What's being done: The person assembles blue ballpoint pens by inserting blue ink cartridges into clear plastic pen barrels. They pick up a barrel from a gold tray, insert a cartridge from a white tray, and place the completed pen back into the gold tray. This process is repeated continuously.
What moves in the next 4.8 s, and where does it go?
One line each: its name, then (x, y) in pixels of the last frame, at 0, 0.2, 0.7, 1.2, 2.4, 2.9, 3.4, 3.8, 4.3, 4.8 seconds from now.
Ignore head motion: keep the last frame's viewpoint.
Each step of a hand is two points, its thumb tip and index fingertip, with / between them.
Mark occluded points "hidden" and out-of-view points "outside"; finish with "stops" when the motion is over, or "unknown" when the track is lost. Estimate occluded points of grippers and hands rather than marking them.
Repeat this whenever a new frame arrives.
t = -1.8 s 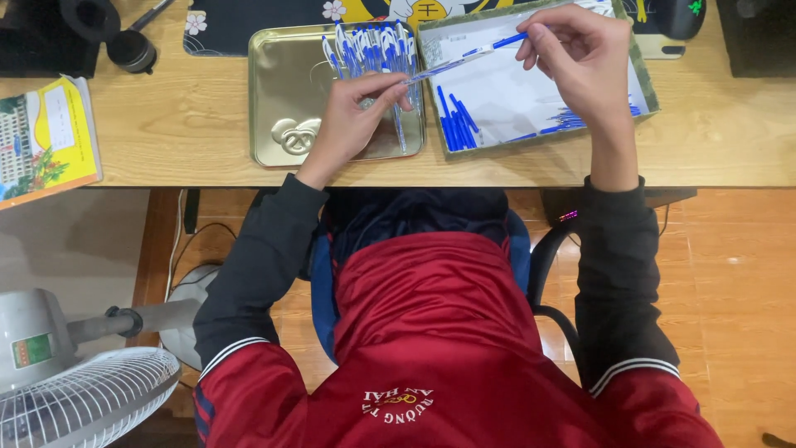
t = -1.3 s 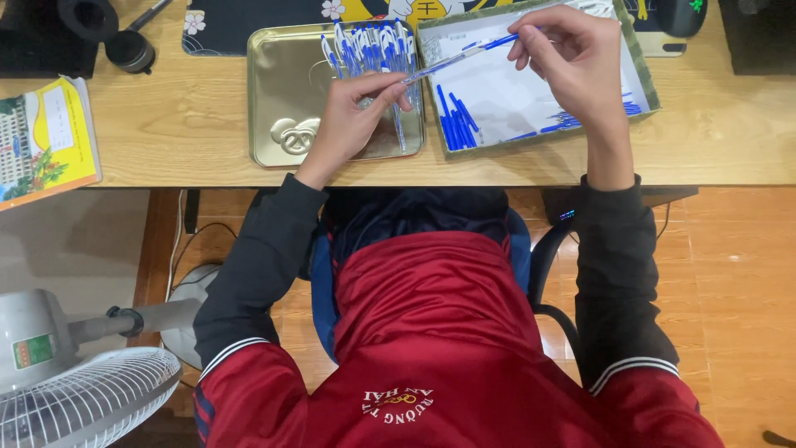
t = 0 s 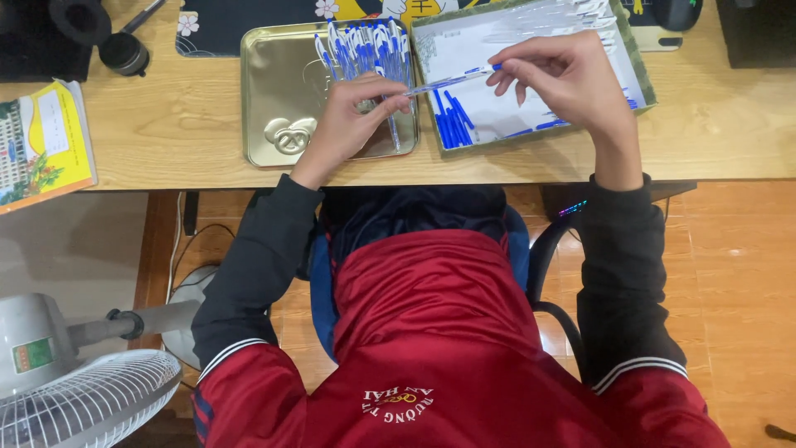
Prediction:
clear pen barrel with white clip: (445, 83) (446, 84) (439, 89) (450, 92) (338, 63) (340, 62) (340, 62) hidden hidden hidden
short blue pen plunger: (496, 67) (490, 70) (479, 87) (497, 85) (341, 24) (341, 24) hidden hidden hidden hidden
clear pen barrel with white clip: hidden hidden hidden hidden hidden hidden hidden (525, 64) (428, 125) (417, 79)
left hand: (408, 100)/(414, 100) (406, 98)/(412, 109) (402, 95)/(411, 96) (408, 103)/(417, 107) (340, 75)/(333, 61) (342, 75)/(336, 57) (339, 72)/(339, 66) (345, 73)/(354, 65) (425, 137)/(438, 119) (385, 104)/(387, 84)
right hand: (500, 64)/(491, 68) (496, 68)/(472, 70) (478, 86)/(455, 90) (462, 100)/(450, 87) (548, 36)/(542, 37) (555, 77)/(553, 66) (559, 91)/(555, 90) (529, 67)/(530, 61) (446, 131)/(439, 129) (472, 121)/(468, 87)

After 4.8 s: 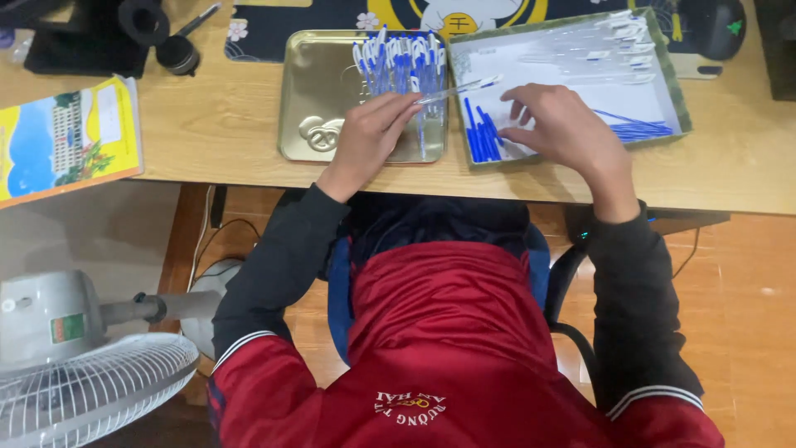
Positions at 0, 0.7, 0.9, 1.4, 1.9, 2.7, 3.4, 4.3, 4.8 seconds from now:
right hand: (502, 136)/(501, 102) (491, 144)/(496, 138) (499, 149)/(494, 140) (508, 152)/(511, 145) (504, 152)/(504, 151) (502, 140)/(529, 162) (520, 158)/(513, 161) (522, 113)/(514, 107) (525, 93)/(520, 90)

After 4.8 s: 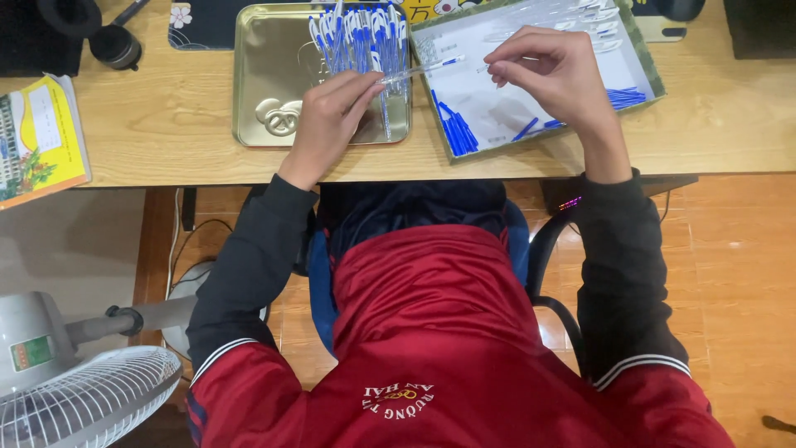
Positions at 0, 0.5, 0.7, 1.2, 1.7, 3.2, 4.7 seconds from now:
thin blue ink cartridge: hidden hidden hidden hidden hidden (586, 96) (514, 76)
right hand: (491, 65)/(485, 62) (481, 57)/(474, 54) (480, 60)/(474, 53) (481, 58)/(473, 54) (485, 49)/(480, 47) (580, 96)/(582, 94) (500, 76)/(495, 74)

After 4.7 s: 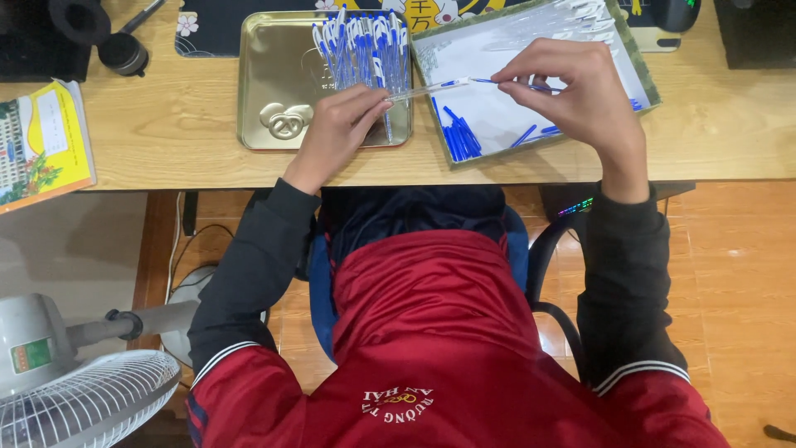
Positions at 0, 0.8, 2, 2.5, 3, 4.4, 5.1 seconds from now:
clear pen barrel with white clip: (425, 91) (427, 110) (421, 72) (423, 71) (422, 73) (423, 85) (434, 89)
thin blue ink cartridge: (512, 85) (439, 113) (419, 73) (420, 73) (418, 76) (418, 86) (430, 90)
short blue pen plunger: hidden hidden hidden (466, 119) (489, 53) (473, 59) (472, 75)
right hand: (498, 84)/(494, 83) (469, 123)/(472, 116) (451, 117)/(460, 113) (456, 123)/(458, 117) (481, 55)/(477, 54) (463, 65)/(436, 66) (466, 74)/(442, 79)

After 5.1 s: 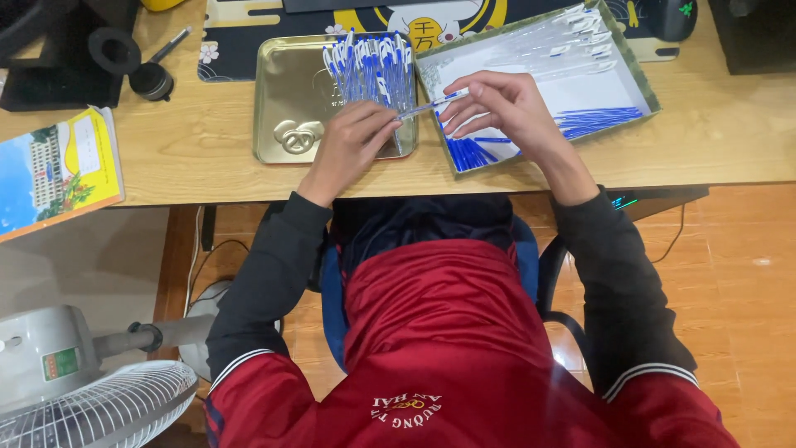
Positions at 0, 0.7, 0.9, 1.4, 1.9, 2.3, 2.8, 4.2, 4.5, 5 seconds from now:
clear pen barrel with white clip: (435, 105) (434, 101) (361, 59) hidden hidden hidden hidden hidden hidden hidden
thin blue ink cartridge: (432, 106) (430, 102) (361, 63) hidden hidden hidden hidden hidden hidden hidden
short blue pen plunger: (470, 91) (472, 87) (364, 23) hidden hidden hidden hidden hidden hidden hidden
left hand: (398, 125)/(398, 118) (396, 123)/(398, 117) (363, 97)/(368, 107) (376, 102)/(352, 141) (373, 104)/(356, 143) (375, 109)/(364, 137) (374, 106)/(361, 142) (375, 110)/(365, 137) (374, 109)/(364, 136) (372, 107)/(361, 141)
right hand: (464, 89)/(442, 95) (442, 104)/(432, 94) (474, 74)/(455, 87) (547, 62)/(546, 69) (525, 107)/(533, 100) (496, 159)/(504, 136) (513, 161)/(507, 135) (488, 162)/(492, 158) (490, 157)/(489, 156) (561, 85)/(547, 81)

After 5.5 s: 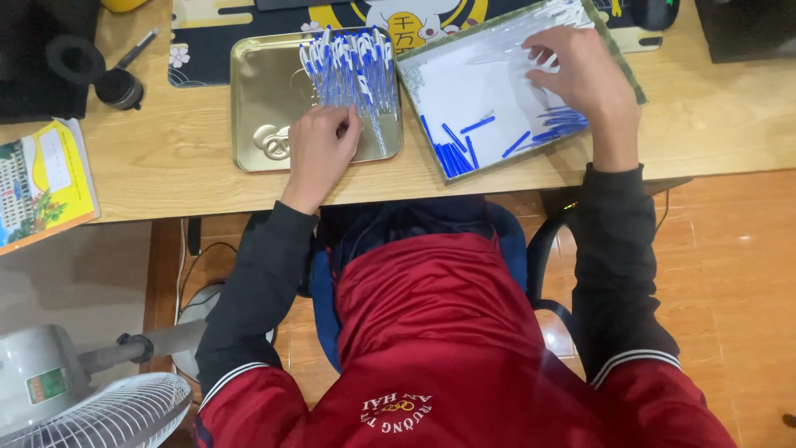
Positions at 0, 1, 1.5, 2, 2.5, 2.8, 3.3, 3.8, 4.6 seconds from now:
clear pen barrel with white clip: hidden (504, 59) (444, 134) (416, 140) (407, 113) (403, 93) (408, 90) (420, 101) (399, 82)
left hand: (353, 108)/(341, 144) (351, 107)/(344, 141) (404, 152)/(408, 130) (409, 153)/(416, 144) (361, 121)/(362, 111) (350, 112)/(353, 98) (353, 108)/(354, 95) (371, 117)/(374, 105) (377, 119)/(378, 103)
right hand: (529, 74)/(525, 47) (513, 67)/(504, 55) (443, 140)/(424, 132) (424, 152)/(408, 145) (439, 100)/(428, 81) (463, 83)/(458, 78) (461, 89)/(450, 74) (466, 104)/(452, 95) (469, 87)/(459, 75)

